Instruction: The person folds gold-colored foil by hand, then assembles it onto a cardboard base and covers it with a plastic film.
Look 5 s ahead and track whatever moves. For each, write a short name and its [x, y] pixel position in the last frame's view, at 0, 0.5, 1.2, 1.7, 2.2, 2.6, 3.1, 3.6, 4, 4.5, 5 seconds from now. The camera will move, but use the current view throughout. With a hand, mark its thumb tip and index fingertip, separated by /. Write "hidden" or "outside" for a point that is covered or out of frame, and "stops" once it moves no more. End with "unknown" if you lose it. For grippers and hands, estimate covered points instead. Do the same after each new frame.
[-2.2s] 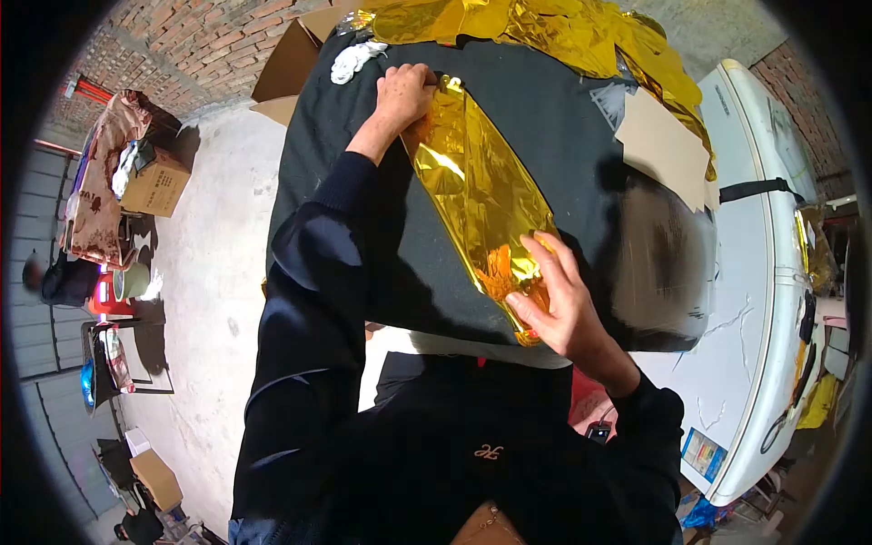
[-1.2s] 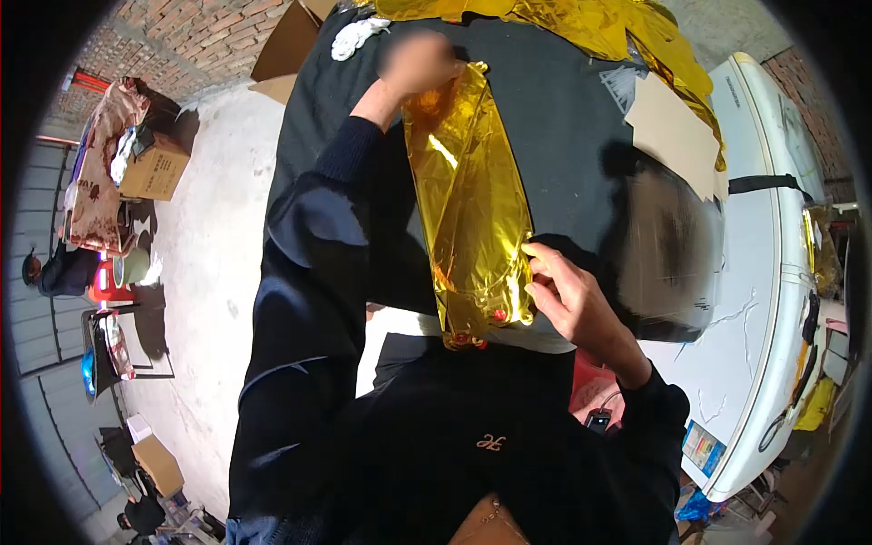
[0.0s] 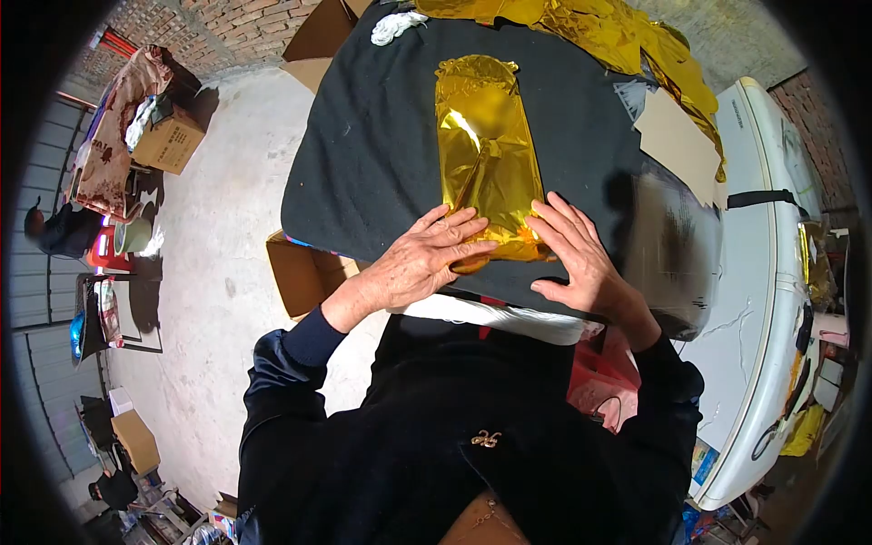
gold foil sheet: [488, 170] [489, 158] [489, 143] [491, 135] [491, 136] [488, 133] [491, 129] [492, 130] [493, 127] [495, 123] [493, 117]
left hand: [463, 274]/[495, 245] [465, 268]/[483, 219] [467, 211]/[461, 189] [462, 208]/[453, 195] [459, 207]/[453, 195] [463, 202]/[444, 186] [455, 205]/[440, 194] [451, 184]/[439, 185] [463, 184]/[460, 153] [511, 200]/[512, 152] [510, 206]/[509, 156]
right hand: [540, 285]/[530, 219] [531, 233]/[523, 218] [527, 191]/[522, 191] [547, 206]/[537, 187] [539, 215]/[541, 201] [535, 207]/[540, 202] [528, 205]/[540, 203] [526, 197]/[541, 204] [524, 192]/[538, 200] [526, 189]/[541, 193] [479, 217]/[474, 154]

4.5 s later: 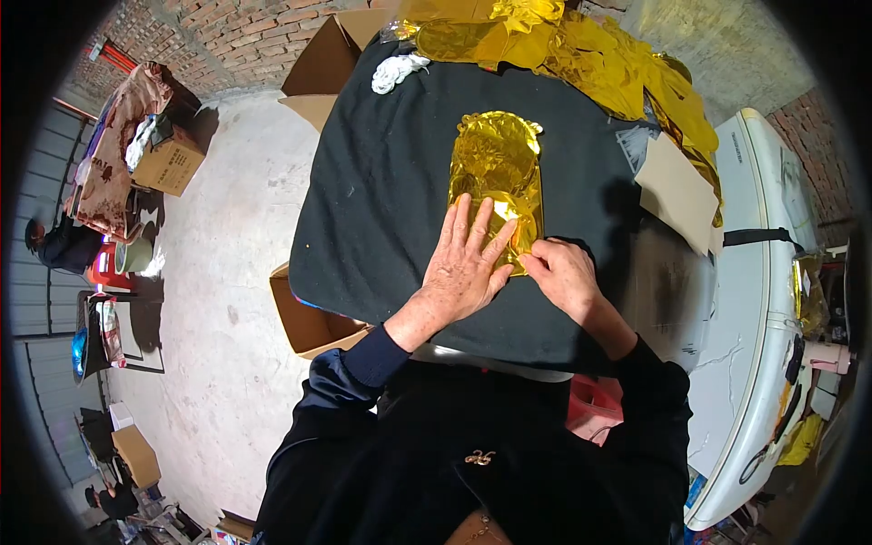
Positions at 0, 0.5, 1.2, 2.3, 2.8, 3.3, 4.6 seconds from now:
gold foil sheet: [497, 188] [496, 183] [502, 184] [537, 254] [533, 230] [517, 252] [508, 262]
left hand: [512, 268]/[513, 220] [510, 272]/[511, 221] [513, 268]/[515, 226] [476, 286]/[521, 267] [478, 218]/[506, 164] [524, 226]/[538, 182] [521, 245]/[543, 199]
right hand: [526, 255]/[540, 258] [481, 287]/[476, 225] [453, 199]/[437, 155] [508, 207]/[523, 202] [541, 189]/[543, 204] [542, 212]/[537, 227] [574, 297]/[565, 257]

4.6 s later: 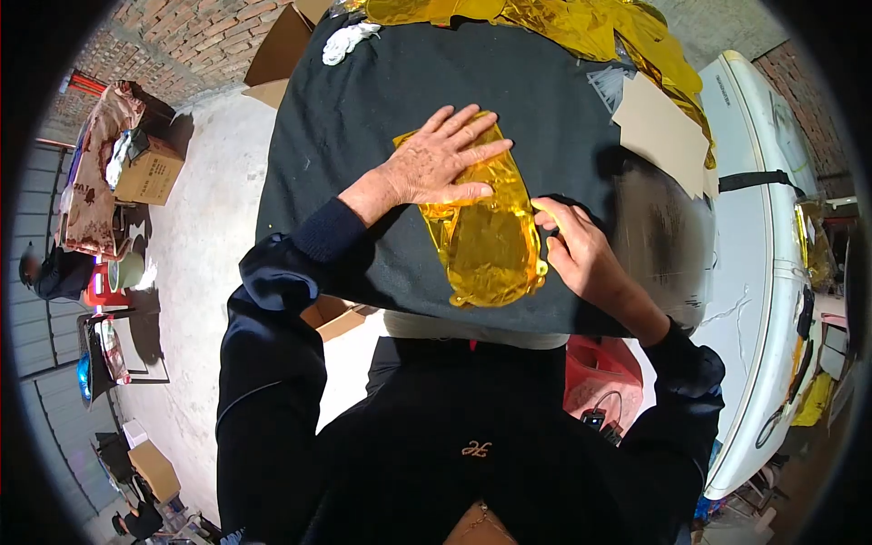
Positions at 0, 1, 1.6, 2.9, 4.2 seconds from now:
gold foil sheet: [477, 215] [475, 208] [471, 211] [460, 219] [448, 208]
left hand: [489, 197]/[510, 145] [482, 242]/[520, 199] [446, 215]/[469, 173] [500, 280]/[486, 199] [495, 274]/[472, 194]
right hand: [555, 248]/[539, 203] [506, 218]/[506, 230] [499, 214]/[505, 226] [489, 223]/[500, 232] [456, 264]/[475, 184]

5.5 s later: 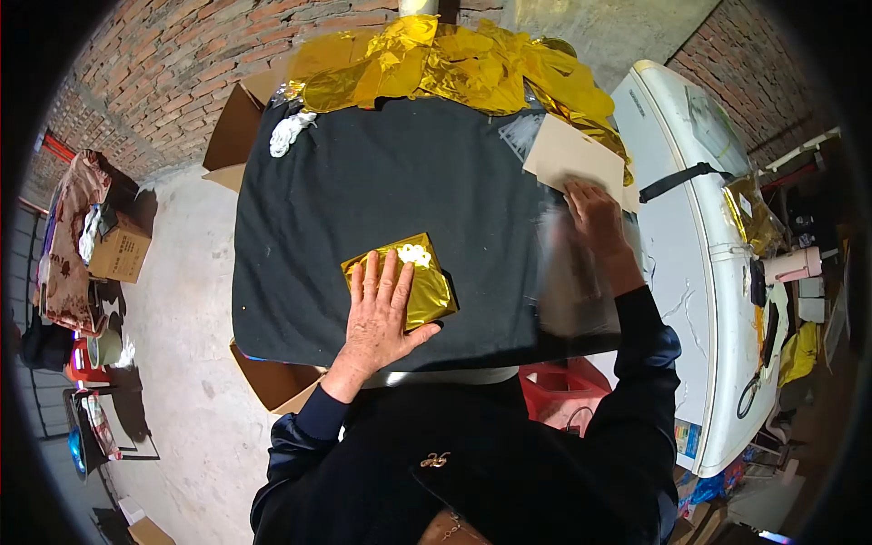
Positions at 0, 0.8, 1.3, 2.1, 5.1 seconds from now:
cardboard backing card: [575, 159] [420, 173] [382, 201] stops
right hand: [567, 197]/[567, 182] [427, 197]/[422, 188] [353, 179]/[346, 176] [282, 149]/[285, 147] unknown

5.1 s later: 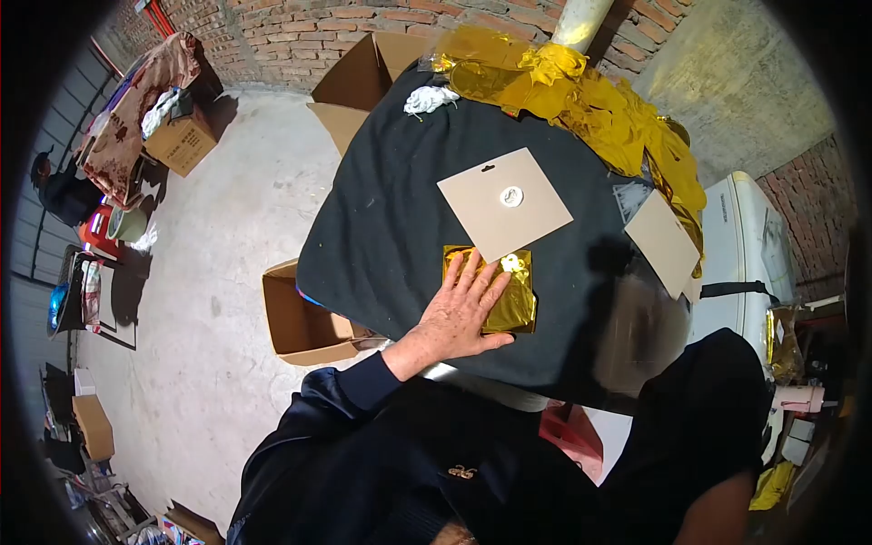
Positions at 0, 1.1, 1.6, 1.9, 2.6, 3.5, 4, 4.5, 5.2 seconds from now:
gold foil sheet: hidden [493, 290] [492, 288] [490, 297] [483, 318] [488, 315] stops

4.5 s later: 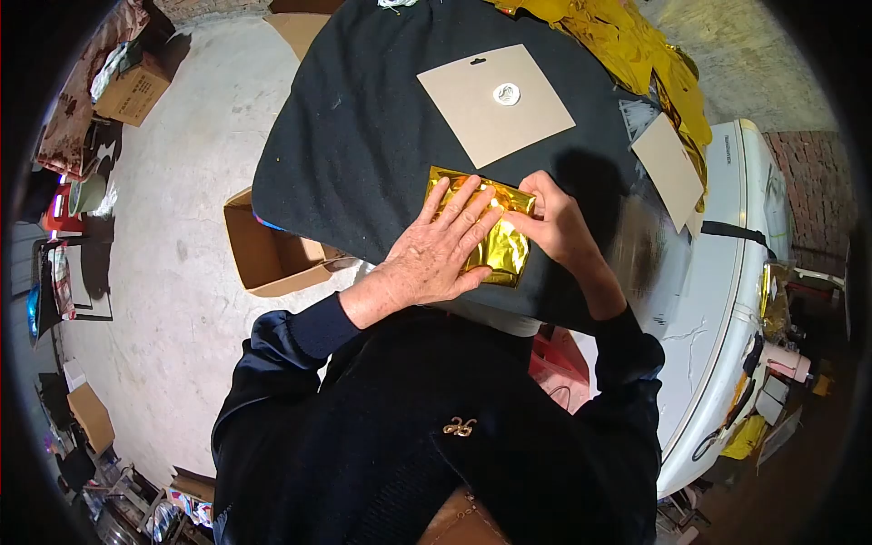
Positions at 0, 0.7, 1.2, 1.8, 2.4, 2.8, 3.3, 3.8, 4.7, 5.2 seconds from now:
gold foil sheet: [482, 228] [480, 226] [481, 226] [544, 54] [514, 92] [517, 93] [536, 34] [504, 103] [509, 99] [512, 96]
right hand: [504, 214]/[519, 197] [516, 190]/[516, 204] [500, 225]/[493, 211] [559, 80]/[561, 84] [459, 101]/[465, 100] [468, 107]/[467, 97] [540, 66]/[542, 70] [548, 119]/[540, 107] [547, 98]/[529, 84] [544, 98]/[526, 84]

